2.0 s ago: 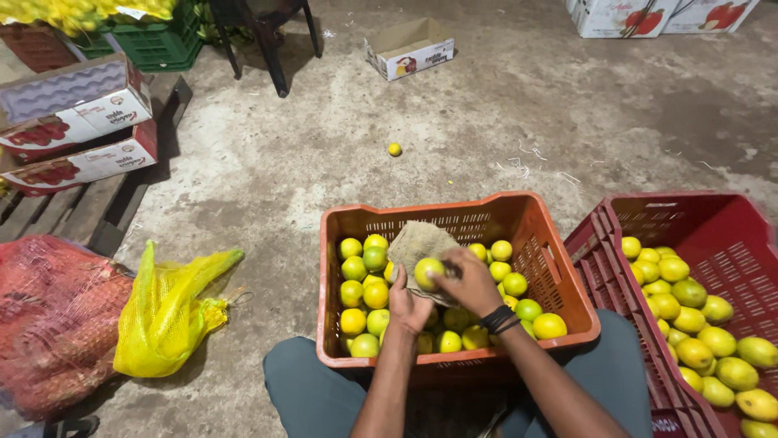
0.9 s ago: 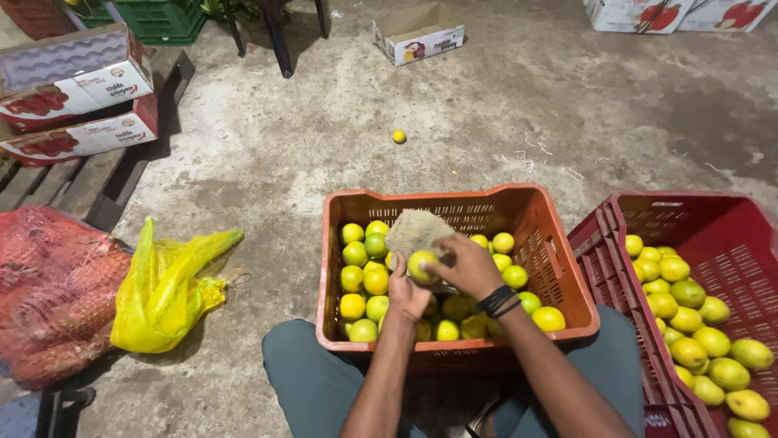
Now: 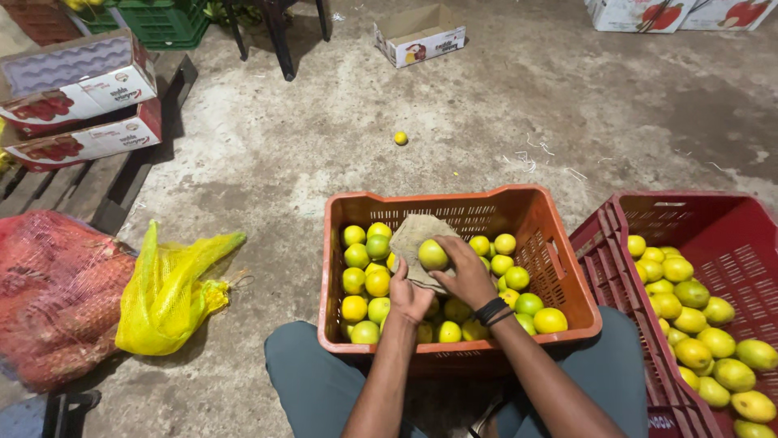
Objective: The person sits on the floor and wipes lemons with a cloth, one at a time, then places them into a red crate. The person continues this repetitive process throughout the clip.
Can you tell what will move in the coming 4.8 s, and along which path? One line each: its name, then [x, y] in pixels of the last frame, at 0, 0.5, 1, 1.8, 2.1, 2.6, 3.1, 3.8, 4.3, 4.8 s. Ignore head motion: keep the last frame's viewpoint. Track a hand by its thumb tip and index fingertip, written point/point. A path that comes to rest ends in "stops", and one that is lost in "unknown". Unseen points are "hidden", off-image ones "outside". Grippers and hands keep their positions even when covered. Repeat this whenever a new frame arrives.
greenish-yellow lemon: [433, 254] [435, 253] [439, 257] [438, 270] [437, 262] [437, 264] [442, 269] [431, 262] [437, 263] [434, 274]
right hand: [429, 275]/[434, 238] [428, 269]/[435, 236] [435, 256]/[444, 233] [432, 283]/[427, 253] [435, 265]/[437, 241] [437, 268]/[449, 234] [435, 274]/[443, 246] [431, 285]/[429, 249] [436, 271]/[446, 242] [440, 294]/[426, 259]

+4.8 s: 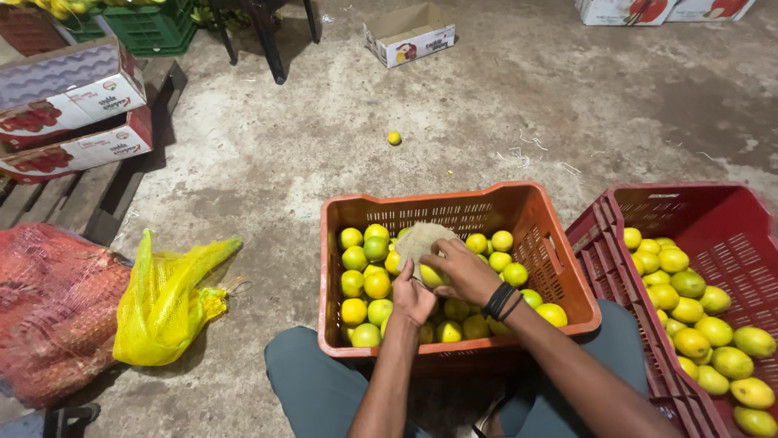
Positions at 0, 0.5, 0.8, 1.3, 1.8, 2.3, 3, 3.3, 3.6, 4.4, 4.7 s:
greenish-yellow lemon: [433, 273] [437, 257] [430, 265] [439, 268] [435, 265] [437, 270] [433, 266] [435, 259] stops
right hand: [439, 292]/[424, 258] [433, 274]/[434, 241] [432, 269]/[430, 242] [441, 271]/[436, 250] [437, 274]/[440, 253] [431, 272]/[435, 253] [435, 273]/[437, 252] [430, 275]/[438, 243] [436, 255]/[441, 224] [433, 275]/[437, 238] [447, 246]/[448, 229]

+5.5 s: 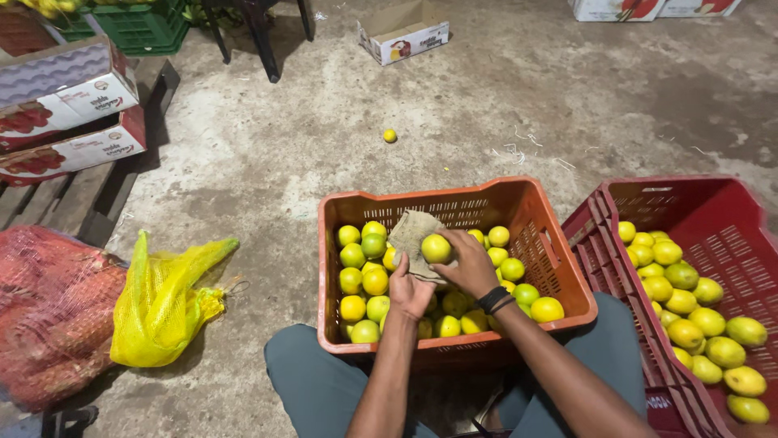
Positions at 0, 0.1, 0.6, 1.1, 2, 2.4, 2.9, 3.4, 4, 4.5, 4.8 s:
right hand: [433, 268]/[440, 231] [432, 269]/[440, 234] [437, 264]/[440, 246] [430, 270]/[433, 247] [427, 275]/[429, 240] [425, 265]/[432, 235] [430, 258]/[429, 227] [421, 250]/[434, 231] [434, 265]/[441, 228] [436, 268]/[435, 233] [427, 275]/[427, 240]

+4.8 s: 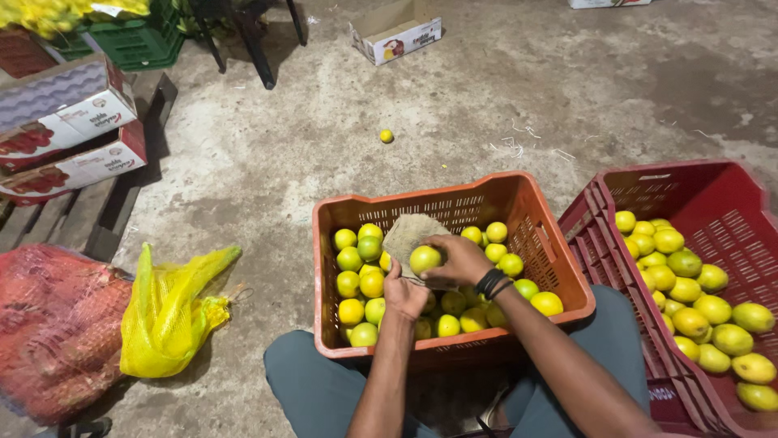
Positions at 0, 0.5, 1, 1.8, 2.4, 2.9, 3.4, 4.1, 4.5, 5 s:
greenish-yellow lemon: [425, 260] [597, 203] [656, 253] stops
yellow lemon: [511, 264] [511, 264] [503, 258] [434, 235] [421, 252] [420, 256] [422, 256] [422, 258] [423, 248] [426, 250]
left hand: [392, 255]/[414, 242] [387, 255]/[405, 239] [378, 255]/[397, 239] [394, 253]/[409, 241] [392, 254]/[408, 240] [392, 252]/[413, 242] stops
right hand: [421, 277]/[419, 242] [580, 211]/[609, 191] [491, 273]/[493, 256] [434, 249]/[434, 222] [422, 269]/[422, 242] [424, 275]/[430, 243] [427, 274]/[432, 245] [424, 270]/[429, 242] [420, 265]/[423, 235] [428, 264]/[426, 231]

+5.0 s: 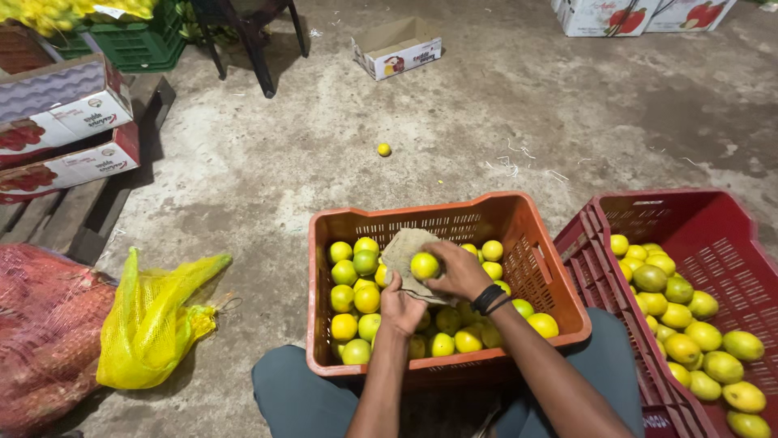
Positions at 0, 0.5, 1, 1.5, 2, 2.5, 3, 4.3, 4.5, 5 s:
yellow lemon: [424, 265] [432, 252] [430, 245] [431, 254] [423, 272] [424, 277] [422, 284] [428, 271] [423, 278] [423, 284]
right hand: [426, 279]/[424, 246] [428, 270]/[428, 237] [428, 267]/[428, 234] [425, 274]/[428, 244] [422, 286]/[420, 257] [425, 294]/[419, 263] [424, 301]/[414, 265] [420, 285]/[415, 255] [420, 292]/[418, 258] [423, 297]/[418, 264]

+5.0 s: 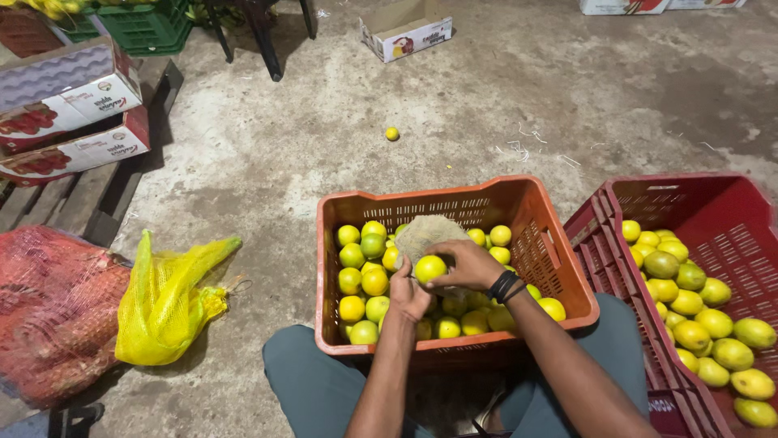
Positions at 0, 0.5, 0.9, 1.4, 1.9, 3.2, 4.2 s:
beige burlap cloth: [428, 236] [429, 238] [427, 239] [421, 240] [414, 241] [420, 243] [435, 256]
yellow lemon: [430, 270] [431, 271] [431, 264] [433, 263] [433, 254] [428, 267] [504, 237]
right hand: [430, 283]/[425, 250] [435, 284]/[430, 252] [429, 280]/[427, 243] [429, 280]/[428, 242] [424, 274]/[428, 239] [424, 282]/[422, 249] [484, 249]/[506, 223]

